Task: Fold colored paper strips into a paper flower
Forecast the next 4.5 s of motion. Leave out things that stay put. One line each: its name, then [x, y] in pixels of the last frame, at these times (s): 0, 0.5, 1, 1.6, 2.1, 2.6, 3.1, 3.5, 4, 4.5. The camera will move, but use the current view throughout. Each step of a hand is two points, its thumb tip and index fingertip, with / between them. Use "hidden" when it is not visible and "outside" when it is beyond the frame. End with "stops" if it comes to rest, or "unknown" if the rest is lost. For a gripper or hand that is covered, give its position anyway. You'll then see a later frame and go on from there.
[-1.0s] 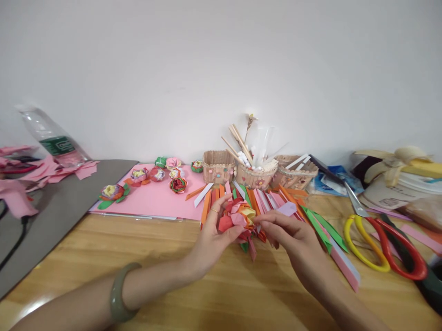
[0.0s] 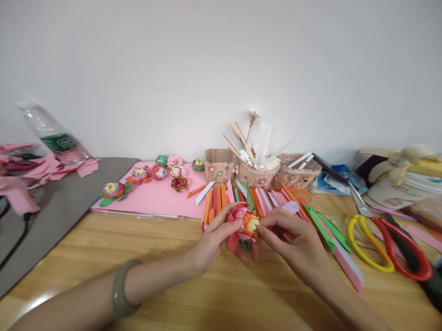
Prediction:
left hand: [242, 219]/[246, 205] [239, 213]/[247, 203] [236, 218]/[238, 199] [243, 223]/[244, 202] [243, 229]/[243, 201] [240, 224]/[238, 199] [241, 223]/[241, 203] [242, 223]/[243, 204] [246, 229]/[247, 204] [246, 228]/[244, 203]
right hand: [257, 225]/[256, 237] [267, 227]/[257, 224] [258, 230]/[250, 230] [257, 229]/[258, 245] [257, 228]/[256, 240] [252, 226]/[257, 248] [251, 225]/[254, 242] [251, 227]/[252, 240] [250, 229]/[258, 244] [251, 227]/[253, 239]

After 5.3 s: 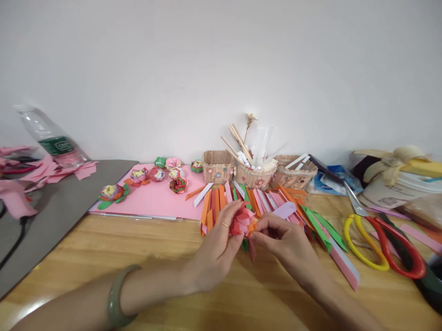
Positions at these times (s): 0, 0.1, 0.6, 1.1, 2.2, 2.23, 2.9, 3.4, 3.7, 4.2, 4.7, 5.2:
left hand: [241, 232]/[242, 203] [238, 228]/[239, 201] [240, 215]/[243, 204] [236, 211]/[252, 213] [247, 232]/[246, 210] [247, 231]/[245, 210] [246, 229]/[244, 211] [246, 231]/[246, 213] [246, 231]/[246, 213] [247, 230]/[246, 213] [248, 229]/[245, 212] [242, 220]/[244, 207]
right hand: [247, 229]/[255, 242] [250, 229]/[256, 241] [255, 229]/[249, 231] [260, 235]/[248, 232] [256, 228]/[251, 237] [257, 228]/[251, 236] [257, 230]/[248, 233] [253, 232]/[250, 248] [253, 229]/[254, 255] [257, 231]/[252, 242] [256, 228]/[254, 246] [253, 228]/[252, 244]

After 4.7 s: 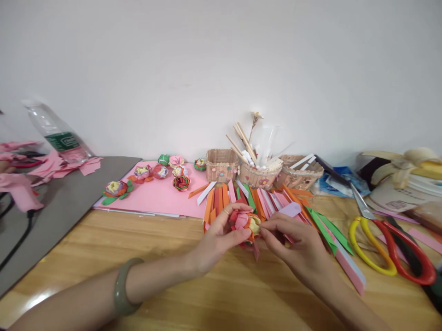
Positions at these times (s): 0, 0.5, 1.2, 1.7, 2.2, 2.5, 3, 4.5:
left hand: [253, 229]/[250, 212] [247, 219]/[249, 207] [247, 221]/[249, 208] [247, 224]/[249, 208] [248, 226]/[250, 209] [248, 226]/[250, 209] [249, 228]/[252, 211] [245, 217]/[249, 210]
right hand: [261, 228]/[258, 247] [258, 228]/[257, 244] [257, 228]/[256, 251] [255, 230]/[257, 251] [252, 232]/[257, 249] [253, 230]/[255, 250] [250, 232]/[255, 251] [270, 214]/[267, 226]

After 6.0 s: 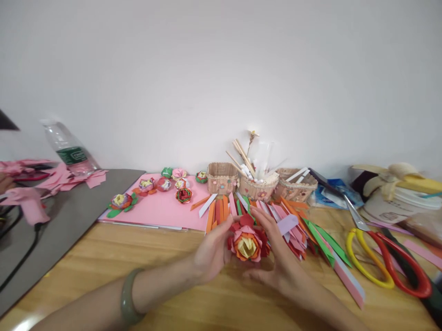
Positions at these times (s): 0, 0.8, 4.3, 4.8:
pink and red paper flower with yellow center: [247, 243] [258, 234] [166, 217] [166, 217]
left hand: [234, 215]/[251, 217] [244, 220]/[253, 217] outside outside
right hand: [245, 264]/[252, 211] [250, 244]/[249, 214] outside outside

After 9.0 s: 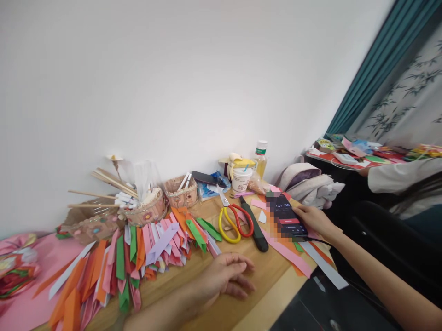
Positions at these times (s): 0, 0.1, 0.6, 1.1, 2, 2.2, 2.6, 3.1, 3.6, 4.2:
left hand: [252, 264]/[253, 268] [254, 271]/[255, 275] outside/[247, 318] outside/[224, 324] unknown
right hand: [293, 205]/[297, 215] [296, 203]/[298, 211] [212, 257]/[210, 235] [192, 255]/[195, 225] [195, 248]/[195, 223] stops

